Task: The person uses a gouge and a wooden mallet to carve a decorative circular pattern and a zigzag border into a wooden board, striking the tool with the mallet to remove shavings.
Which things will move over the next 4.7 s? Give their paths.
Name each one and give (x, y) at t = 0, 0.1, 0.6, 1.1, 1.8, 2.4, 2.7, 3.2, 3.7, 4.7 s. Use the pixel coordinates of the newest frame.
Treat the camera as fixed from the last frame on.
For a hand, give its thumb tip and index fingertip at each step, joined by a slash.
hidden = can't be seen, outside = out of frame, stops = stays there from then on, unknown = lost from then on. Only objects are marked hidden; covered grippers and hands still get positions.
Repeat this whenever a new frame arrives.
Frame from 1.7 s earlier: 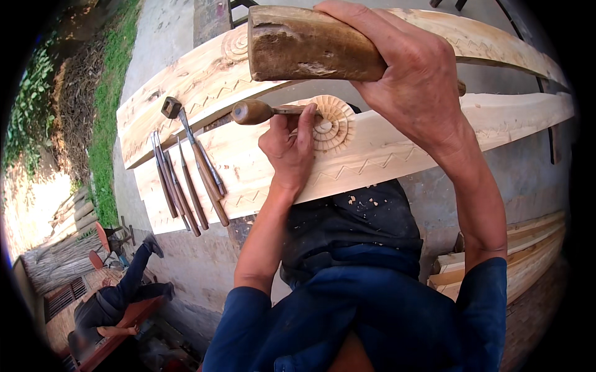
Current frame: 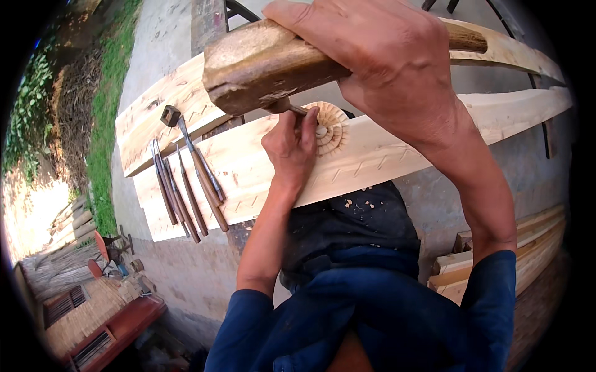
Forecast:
wooden mallet: (298, 60) (359, 18) (370, 41) (345, 49) (320, 51) (291, 55) (312, 71) (374, 56) (356, 63) (341, 68)
gouge with bulbous wooden handle: (291, 108) (288, 104) (238, 116) (277, 110) (283, 116) (294, 118) (294, 121) (244, 111) (275, 110) (309, 117)
left hand: (314, 109)/(302, 120) (315, 109)/(304, 119) (276, 111)/(273, 108) (304, 112)/(300, 112) (309, 116)/(304, 117) (312, 117)/(303, 119) (313, 117)/(307, 119) (272, 111)/(274, 111) (301, 114)/(297, 114) (315, 119)/(309, 124)
right hand: (313, 51)/(282, 9) (308, 45)/outside (364, 66)/(370, 11) (345, 74)/(344, 17) (329, 66)/(321, 4) (323, 58)/(284, 5) (349, 62)/(312, 18) (368, 86)/(376, 31) (357, 91)/(359, 35) (385, 70)/(354, 15)

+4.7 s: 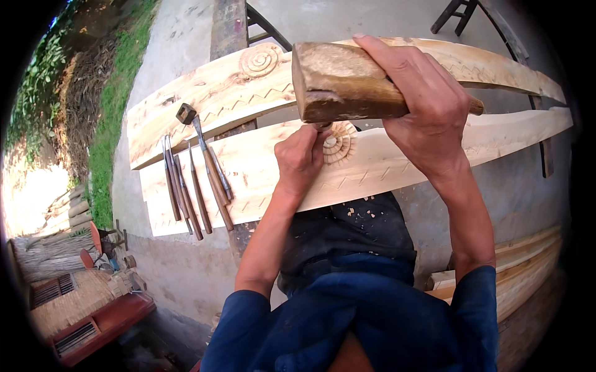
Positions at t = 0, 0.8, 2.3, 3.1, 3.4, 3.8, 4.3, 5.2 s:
wooden mallet: (359, 84) (413, 89) (378, 78) (418, 51) (388, 70) (434, 82) (418, 79) (451, 60)
gouge with bulbous wooden handle: (321, 126) (277, 128) (318, 118) (330, 115) (334, 116) (335, 148) (294, 118) (326, 114)
left hand: (327, 128)/(321, 133) (308, 130)/(305, 130) (324, 130)/(316, 134) (329, 129)/(320, 131) (330, 131)/(323, 130) (324, 139)/(321, 135) (315, 131)/(309, 130) (330, 132)/(323, 130)
right hand: (395, 88)/(374, 39) (389, 117)/(411, 73) (366, 101)/(384, 56) (410, 76)/(411, 30) (407, 85)/(397, 42) (402, 105)/(419, 87) (391, 106)/(409, 77) (406, 72)/(416, 48)

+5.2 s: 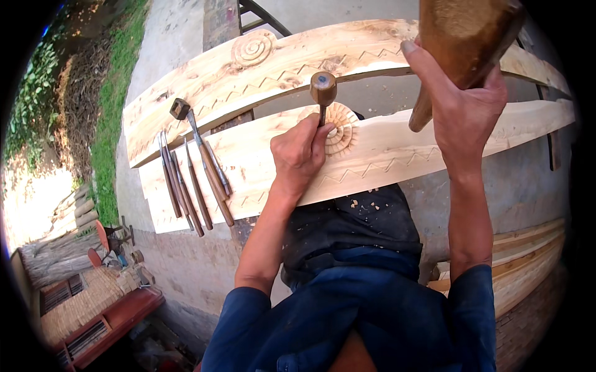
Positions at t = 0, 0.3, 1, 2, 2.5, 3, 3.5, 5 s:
wooden mallet: (458, 45) (450, 34) (411, 73) (407, 67) (373, 62) (440, 80) (455, 108) hidden
gouge with bulbous wooden handle: (323, 103) (326, 102) (280, 116) (312, 111) (322, 111) (215, 149) (208, 180) (182, 96)
left hand: (329, 123)/(320, 121) (330, 123)/(322, 120) (313, 127)/(304, 130) (328, 126)/(317, 125) (333, 126)/(323, 124) (254, 139)/(253, 141) (234, 176)/(227, 168) (237, 182)/(228, 174)
right hand: (408, 57)/(418, 31) (404, 60)/(402, 11) (394, 95)/(415, 61) (392, 91)/(411, 53) (400, 68)/(387, 24) (436, 102)/(444, 66) (451, 113)/(465, 85) (191, 95)/(187, 93)

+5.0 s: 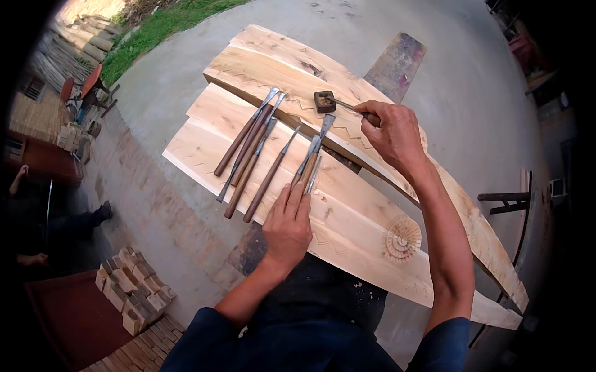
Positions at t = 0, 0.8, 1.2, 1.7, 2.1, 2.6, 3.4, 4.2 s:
gouge with bulbous wooden handle: (357, 110) (393, 243) (387, 253) (403, 220) stops
left hand: (307, 207)/(307, 195) (374, 225)/(384, 206) (392, 244)/(400, 235) (401, 222)/(395, 222) (398, 219)/(391, 219) (398, 220)/(393, 218) (397, 221)/(396, 216) (394, 224)/(396, 216)
right hand: (367, 121)/(359, 112) (396, 257)/(403, 248) (393, 265)/(401, 253) (368, 204)/(387, 178) (361, 207)/(375, 201) (364, 199)/(374, 200) (370, 198)/(377, 200) (373, 198)/(379, 198)

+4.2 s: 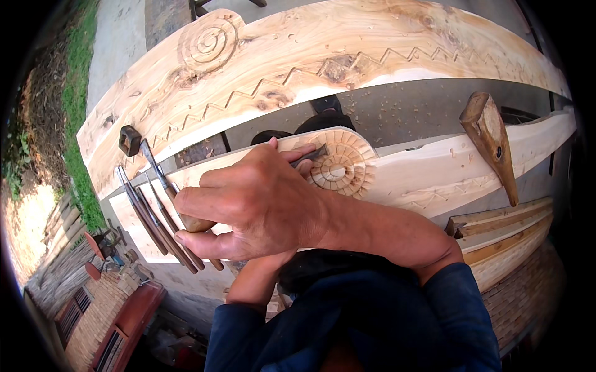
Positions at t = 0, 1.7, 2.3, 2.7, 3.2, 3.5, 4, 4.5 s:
gouge with bulbous wooden handle: (296, 163) (300, 162) (395, 170) (393, 167) (390, 164) (387, 160) (375, 163) (389, 163)
left hand: (309, 159)/(305, 142) (322, 171)/(314, 143) (365, 174)/(366, 144) (368, 173)/(364, 142) (370, 168)/(363, 140) (368, 165)/(361, 137) (364, 170)/(353, 137) (365, 165)/(364, 140)
right hand: (193, 235)/(208, 213) (196, 254)/(210, 231) (538, 200)/(464, 213) (534, 198)/(463, 212) (534, 196)/(459, 205) (531, 173)/(458, 197) (527, 177)/(448, 200) (537, 198)/(462, 206)

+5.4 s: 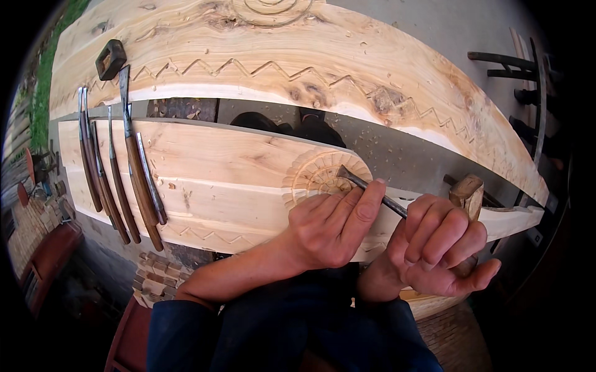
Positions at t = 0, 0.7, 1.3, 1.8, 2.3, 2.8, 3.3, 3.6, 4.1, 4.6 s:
gouge with bulbous wooden handle: (397, 207) (398, 198) (388, 245) (391, 237) (390, 231) (395, 222) (396, 221) (399, 215) (385, 228) (397, 244)
left hand: (369, 201)/(377, 174) (368, 191)/(376, 168) (370, 218)/(384, 208) (377, 218)/(386, 201) (371, 212)/(380, 196) (369, 208)/(383, 187) (370, 208)/(385, 187) (368, 205)/(384, 183) (363, 212)/(376, 193) (379, 228)/(389, 208)
right hand: (505, 273)/(447, 263) (507, 235)/(454, 245) (458, 349)/(412, 323) (452, 345)/(402, 303) (454, 338)/(403, 297) (474, 313)/(422, 285) (474, 311)/(422, 284) (483, 296)/(433, 277) (449, 342)/(406, 301) (430, 350)/(408, 311)

